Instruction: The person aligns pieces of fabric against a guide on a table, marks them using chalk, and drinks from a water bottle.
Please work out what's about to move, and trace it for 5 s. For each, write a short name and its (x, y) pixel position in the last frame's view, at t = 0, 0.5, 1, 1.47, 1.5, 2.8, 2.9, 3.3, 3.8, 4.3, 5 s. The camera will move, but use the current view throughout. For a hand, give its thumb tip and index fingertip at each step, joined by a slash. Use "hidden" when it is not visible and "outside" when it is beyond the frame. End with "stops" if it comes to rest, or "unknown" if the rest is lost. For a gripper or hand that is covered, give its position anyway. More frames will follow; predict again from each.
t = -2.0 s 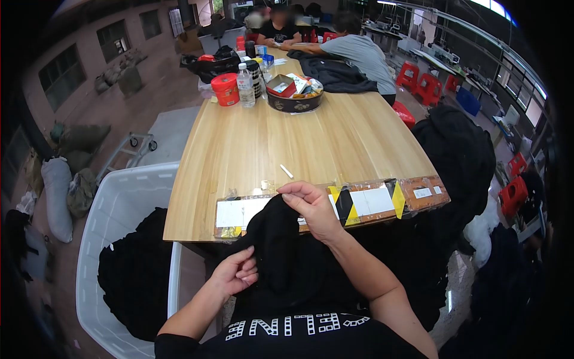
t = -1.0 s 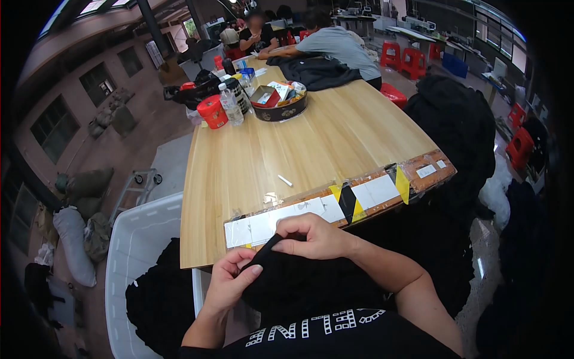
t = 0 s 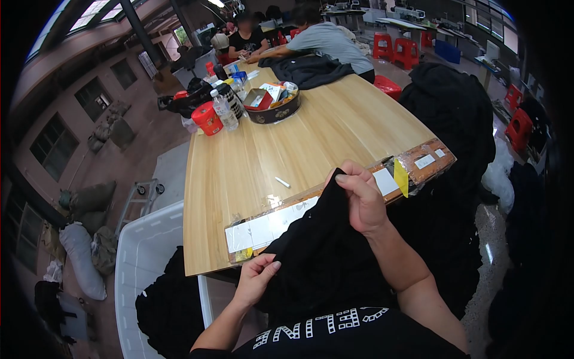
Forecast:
black fabric piece: (318, 247) (324, 250) (303, 274) (289, 266) (290, 265) (281, 247) (276, 247) (279, 261) (283, 253) (290, 250) (299, 253)
left hand: (277, 263)/(279, 258) (275, 268)/(277, 261) (288, 271)/(289, 266) (254, 275)/(253, 270) (253, 273)/(251, 269) (223, 241)/(222, 237) (221, 237)/(221, 235) (238, 286)/(233, 285) (242, 236)/(242, 239) (242, 235)/(240, 234) (308, 232)/(305, 216)
right hand: (337, 177)/(341, 184) (369, 167)/(373, 175) (307, 246)/(300, 229) (296, 233)/(297, 231) (296, 232)/(297, 230) (304, 192)/(303, 192) (305, 189)/(303, 190) (325, 229)/(322, 228) (315, 198)/(317, 198) (314, 201)/(318, 200) (310, 205)/(312, 202)

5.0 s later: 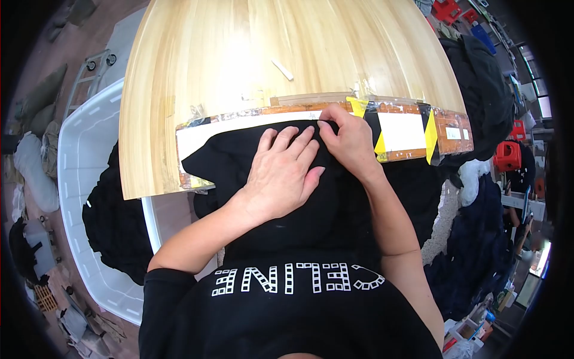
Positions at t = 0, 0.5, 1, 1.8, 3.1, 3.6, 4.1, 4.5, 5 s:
black fabric piece: (291, 193) (266, 183) (263, 182) (246, 180) hidden (230, 73) (266, 6) (272, 18) outside
white chalk stick: (283, 69) (281, 52) (313, 119) (260, 111) hidden (351, 54) outside outside hidden
right hand: (322, 122)/(326, 118) (279, 58)/(288, 54) (308, 123)/(305, 117) (259, 117)/(268, 116) unknown

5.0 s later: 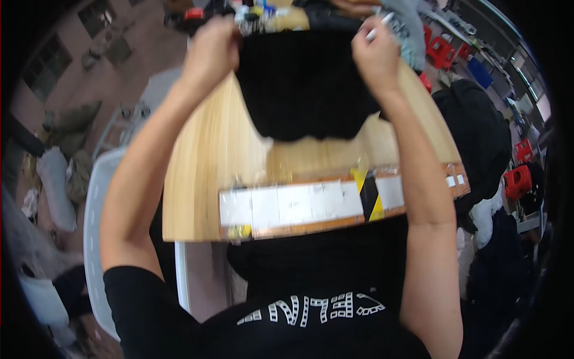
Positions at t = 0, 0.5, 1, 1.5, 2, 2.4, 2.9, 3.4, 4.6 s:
black fabric piece: (305, 85) (291, 147) (289, 161) (300, 161) (295, 160) (293, 160) (293, 156) (253, 149) hidden
white chalk stick: (379, 26) (348, 178) (344, 195) (336, 197) (324, 194) (319, 196) (283, 199) (311, 233) (356, 260)
left hand: (227, 51)/(232, 43) (234, 191)/(238, 187) (232, 210)/(239, 208) (319, 240)/(325, 214) (323, 244)/(326, 216) (322, 244)/(326, 218) (320, 242)/(323, 221) (165, 174)/(169, 175) (266, 295)/(270, 279)
right hand: (356, 39)/(360, 39) (338, 184)/(338, 183) (336, 201)/(334, 199) (336, 206)/(328, 199) (318, 198)/(315, 195) (314, 201)/(313, 198) (282, 203)/(281, 200) (299, 226)/(285, 218) (358, 276)/(352, 273)

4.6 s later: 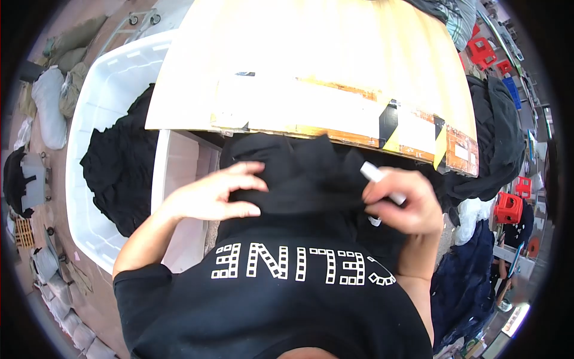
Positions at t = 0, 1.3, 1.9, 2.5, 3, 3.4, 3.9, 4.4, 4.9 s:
white chalk stick: (380, 181) (354, 116) (374, 127) (365, 102) (358, 87) (346, 91) (321, 77) (336, 53) (422, 26)
black fabric piece: (305, 180) (338, 183) (289, 155) (294, 136) (310, 147) (299, 142) (280, 141) (284, 127) (355, 124)
left hand: (255, 205)/(263, 186) (304, 185)/(310, 183) (218, 138)/(218, 132) (245, 94)/(241, 94) (325, 130)/(338, 115) (323, 137)/(339, 117) (326, 138)/(338, 119) (335, 119)/(343, 107) (389, 86)/(387, 85)
right hand: (376, 204)/(373, 195) (335, 122)/(332, 116) (360, 141)/(358, 134) (353, 103)/(354, 97) (349, 100)/(349, 89) (337, 92)/(337, 92) (314, 79)/(320, 81) (326, 58)/(326, 59) (434, 30)/(428, 26)

